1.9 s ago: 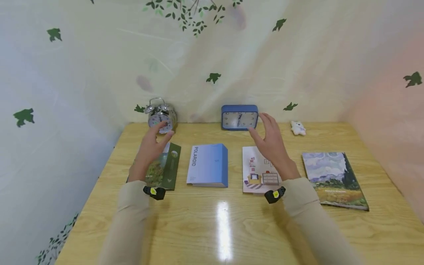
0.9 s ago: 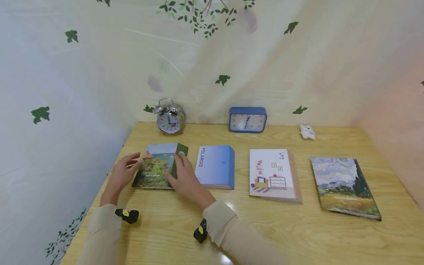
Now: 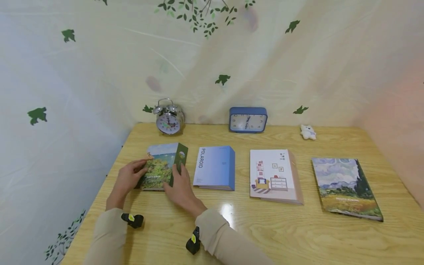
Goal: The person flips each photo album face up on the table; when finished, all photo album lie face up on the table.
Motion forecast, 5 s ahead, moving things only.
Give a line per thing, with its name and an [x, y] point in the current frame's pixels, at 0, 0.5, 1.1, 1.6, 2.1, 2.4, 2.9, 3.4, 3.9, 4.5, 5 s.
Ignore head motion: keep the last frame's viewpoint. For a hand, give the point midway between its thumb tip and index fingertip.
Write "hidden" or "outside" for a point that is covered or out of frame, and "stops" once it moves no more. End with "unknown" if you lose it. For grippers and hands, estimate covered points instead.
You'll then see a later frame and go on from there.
green photo album with seaside painting cover: [162, 166] [162, 164] [165, 159] [156, 158] [148, 159] [149, 163] [152, 167] [150, 168] stops
left hand: [147, 164] [154, 162] [157, 155] [151, 147] [141, 147] [137, 155] [137, 159] [134, 160] [137, 147] [179, 152] [199, 163]
right hand: [170, 171] [165, 166] [175, 152] [163, 152] [154, 166] [158, 169] [161, 171] [162, 169] [175, 154] [214, 145] [229, 157]

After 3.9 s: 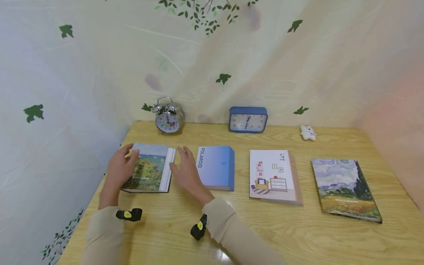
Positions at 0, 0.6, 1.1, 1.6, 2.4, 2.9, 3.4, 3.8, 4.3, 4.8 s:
blue Polaroid photo album: [215, 168] [215, 168] [214, 168] [215, 166] [222, 162] [222, 160] [208, 161] [201, 163] [198, 168] [197, 169]
left hand: [136, 147] [178, 151] [199, 162] [203, 162] [217, 162] [216, 151] [206, 149] [195, 151] [184, 161] [182, 162]
right hand: [175, 153] [214, 145] [228, 157] [229, 159] [235, 152] [230, 147] [213, 149] [211, 161] [206, 164] [204, 166]

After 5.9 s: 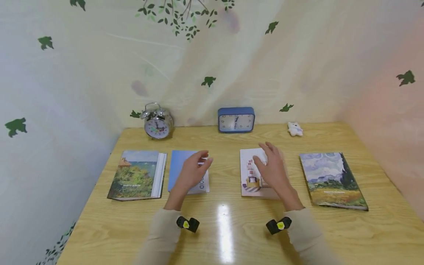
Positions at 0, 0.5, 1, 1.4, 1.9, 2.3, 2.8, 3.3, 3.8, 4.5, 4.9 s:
pink and white illustrated photo album: [263, 174] [263, 174] [263, 173] [266, 171] [268, 167] [272, 165] [268, 163] [251, 165] [242, 168] [244, 170] [243, 171]
left hand: [212, 155] [237, 172] [248, 181] [250, 183] [261, 172] [268, 165] [260, 158] [244, 156] [233, 160] [229, 167] [227, 167]
right hand: [258, 150] [284, 167] [281, 170] [281, 166] [281, 160] [287, 157] [275, 154] [256, 156] [251, 168] stops

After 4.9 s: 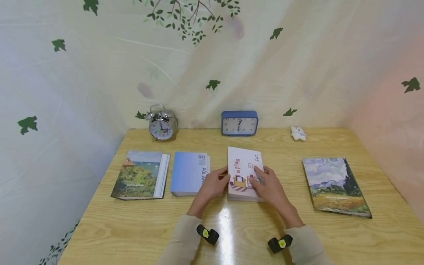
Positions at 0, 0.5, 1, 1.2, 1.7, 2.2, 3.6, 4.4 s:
green photo album with wheat field painting cover: [335, 186] [335, 186] [335, 186] [335, 186] [335, 186] [335, 186] [336, 181] [330, 174]
left hand: [229, 170] [227, 169] [226, 160] [235, 160] [263, 168] [296, 186] [320, 190] [317, 183]
right hand: [254, 173] [251, 173] [267, 170] [281, 169] [325, 171] [350, 178] unknown

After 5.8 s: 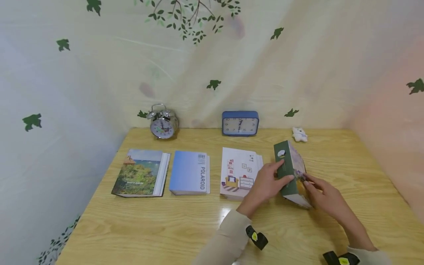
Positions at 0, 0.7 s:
green photo album with wheat field painting cover: [293, 174] [302, 178]

